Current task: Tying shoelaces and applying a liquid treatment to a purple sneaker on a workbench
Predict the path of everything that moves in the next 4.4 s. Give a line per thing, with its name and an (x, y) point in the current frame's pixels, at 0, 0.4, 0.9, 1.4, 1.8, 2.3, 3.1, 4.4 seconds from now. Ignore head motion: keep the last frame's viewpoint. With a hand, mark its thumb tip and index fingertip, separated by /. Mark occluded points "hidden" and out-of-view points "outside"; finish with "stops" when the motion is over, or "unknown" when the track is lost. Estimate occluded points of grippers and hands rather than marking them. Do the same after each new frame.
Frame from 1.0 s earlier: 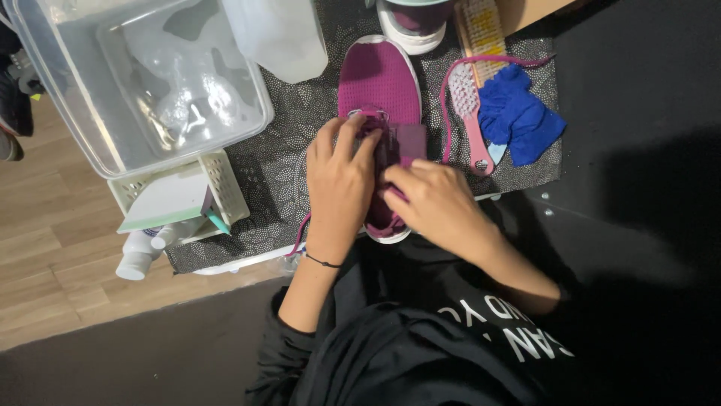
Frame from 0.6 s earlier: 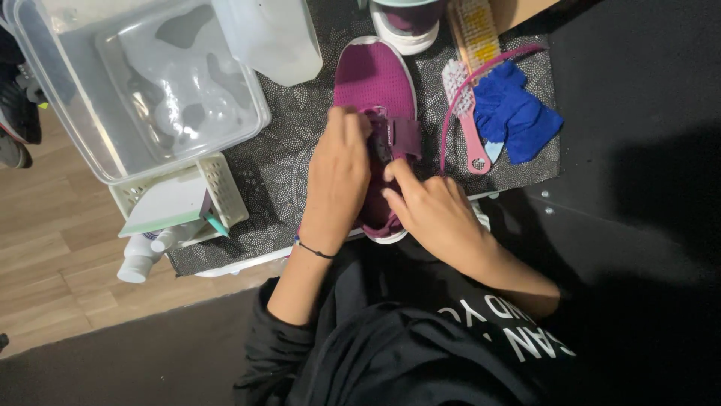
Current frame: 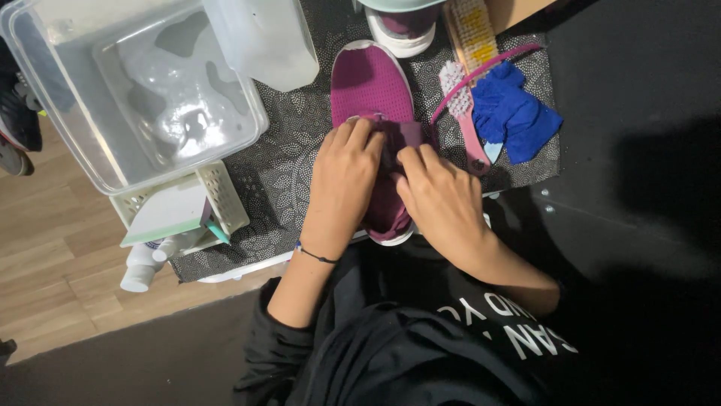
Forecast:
purple sneaker: (379, 138) (377, 141) (379, 138) (381, 138) (376, 143) (378, 142) (364, 120) (373, 141)
pink shoelace: (435, 117) (374, 119) (362, 120) (378, 118) (370, 123) (384, 135) (316, 121) (359, 129)
left hand: (376, 147)/(381, 141) (359, 140)/(375, 132) (328, 111)/(329, 114) (380, 127)/(373, 128) (337, 125)/(323, 101) (378, 139)/(368, 137) (390, 153)/(385, 137) (346, 135)/(352, 126)
right hand: (400, 178)/(401, 161) (408, 172)/(412, 165) (422, 170)/(418, 165) (419, 170)/(414, 165) (417, 171)/(423, 174) (420, 171)/(419, 171) (352, 269)/(317, 227) (412, 181)/(389, 147)

